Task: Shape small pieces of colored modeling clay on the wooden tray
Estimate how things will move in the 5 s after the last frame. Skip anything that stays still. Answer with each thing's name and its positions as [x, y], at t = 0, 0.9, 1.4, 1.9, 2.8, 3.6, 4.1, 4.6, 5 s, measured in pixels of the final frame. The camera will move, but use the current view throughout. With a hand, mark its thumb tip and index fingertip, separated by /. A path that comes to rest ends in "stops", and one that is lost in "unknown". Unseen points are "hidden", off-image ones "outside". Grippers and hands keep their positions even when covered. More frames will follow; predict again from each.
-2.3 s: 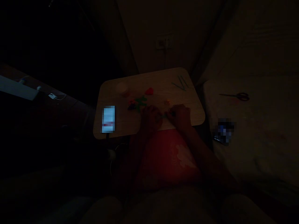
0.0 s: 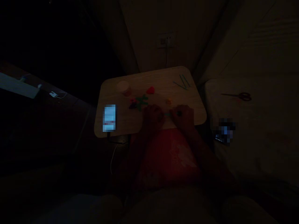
left hand: [164, 118]/[164, 115] [164, 116]/[165, 114] [164, 117]/[164, 115] [164, 116]/[164, 114] [164, 114]/[165, 113] [164, 116]/[165, 114] [165, 115]/[164, 114] [162, 112]/[162, 111] [168, 111]/[166, 109]

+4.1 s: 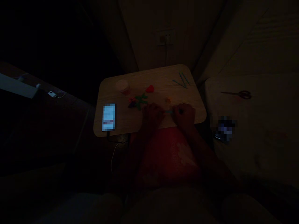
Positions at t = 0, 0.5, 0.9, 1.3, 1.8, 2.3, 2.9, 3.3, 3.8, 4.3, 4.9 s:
small orange-yellow clay piece: [168, 100] [168, 100] [168, 100] [169, 103] [171, 101] [172, 105] [172, 105] [171, 106] [171, 104] [168, 103] [168, 103]
left hand: [164, 114]/[163, 113] [162, 111]/[162, 110] [167, 110]/[165, 108] [168, 108]/[166, 102] [169, 102]/[168, 98] [173, 107]/[169, 103] [173, 108]/[168, 104] [172, 109]/[167, 105] [171, 106]/[165, 100] [167, 105]/[167, 100] [154, 108]/[151, 104]
right hand: [174, 107]/[174, 112] [171, 109]/[173, 110] [169, 110]/[168, 110] [173, 106]/[173, 107] [176, 103]/[178, 102] [175, 104]/[177, 103] [174, 107]/[176, 106] [172, 107]/[174, 106] [175, 106]/[176, 105] [174, 110]/[174, 107] [174, 112]/[172, 111]

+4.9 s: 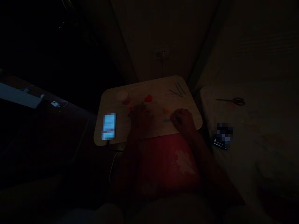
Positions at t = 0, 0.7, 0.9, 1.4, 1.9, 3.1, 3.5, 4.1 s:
left hand: [153, 116]/[151, 113] [162, 116]/[162, 115] [163, 118]/[164, 116] [163, 118]/[164, 118] [163, 118]/[164, 116] [163, 121]/[162, 120] [163, 120]/[162, 121] [165, 122]/[165, 119]

